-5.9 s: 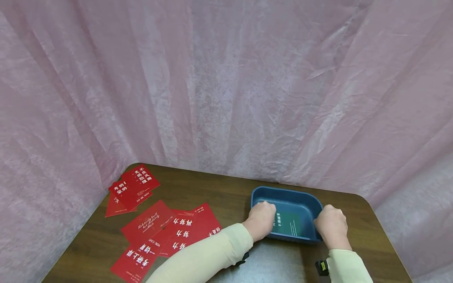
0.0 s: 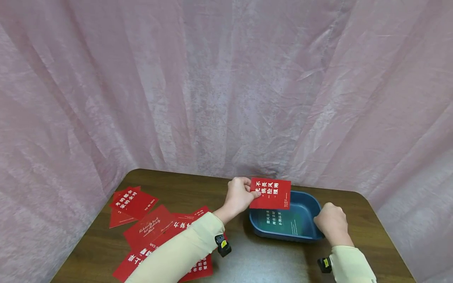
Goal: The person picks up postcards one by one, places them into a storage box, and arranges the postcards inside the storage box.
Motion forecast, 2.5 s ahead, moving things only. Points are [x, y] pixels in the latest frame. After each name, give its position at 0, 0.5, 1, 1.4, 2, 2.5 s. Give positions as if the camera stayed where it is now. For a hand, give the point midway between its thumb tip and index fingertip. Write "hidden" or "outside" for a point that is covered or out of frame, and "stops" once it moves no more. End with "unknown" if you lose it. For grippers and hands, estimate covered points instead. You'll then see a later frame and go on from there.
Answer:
red postcard with two columns of bold text: [270, 194] [281, 205] [285, 217] [284, 220] stops
left hand: [256, 190] [267, 199] [274, 210] [270, 213] [268, 218] [268, 208]

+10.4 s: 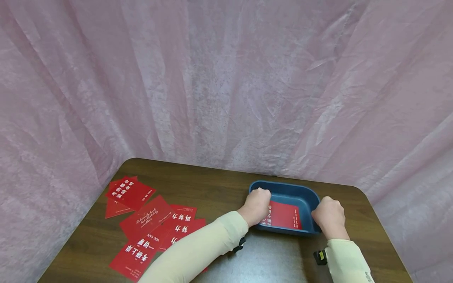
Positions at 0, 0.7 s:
left hand: [266, 204] [259, 193]

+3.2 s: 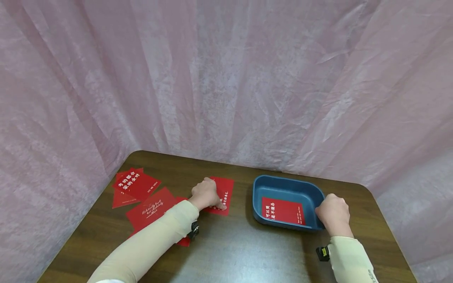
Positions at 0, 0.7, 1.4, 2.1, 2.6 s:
red postcard with four text lines: [218, 196] [216, 194] [223, 185] [235, 174] [258, 176]
left hand: [216, 197] [211, 195] [213, 179] [223, 162] [245, 166]

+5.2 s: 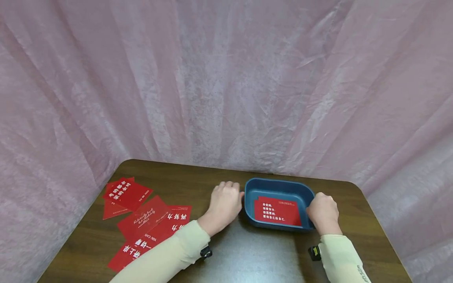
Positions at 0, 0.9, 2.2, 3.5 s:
red postcard reading 努力 努力 再努力: [175, 224] [191, 209] [204, 202] [209, 176]
left hand: [238, 191] [199, 214] [196, 198] [197, 167]

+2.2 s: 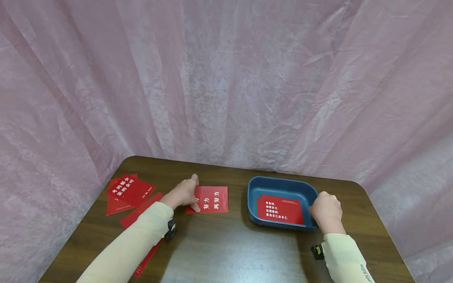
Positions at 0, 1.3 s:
red postcard reading 努力 努力 再努力: [207, 200] [212, 174]
left hand: [198, 196] [201, 165]

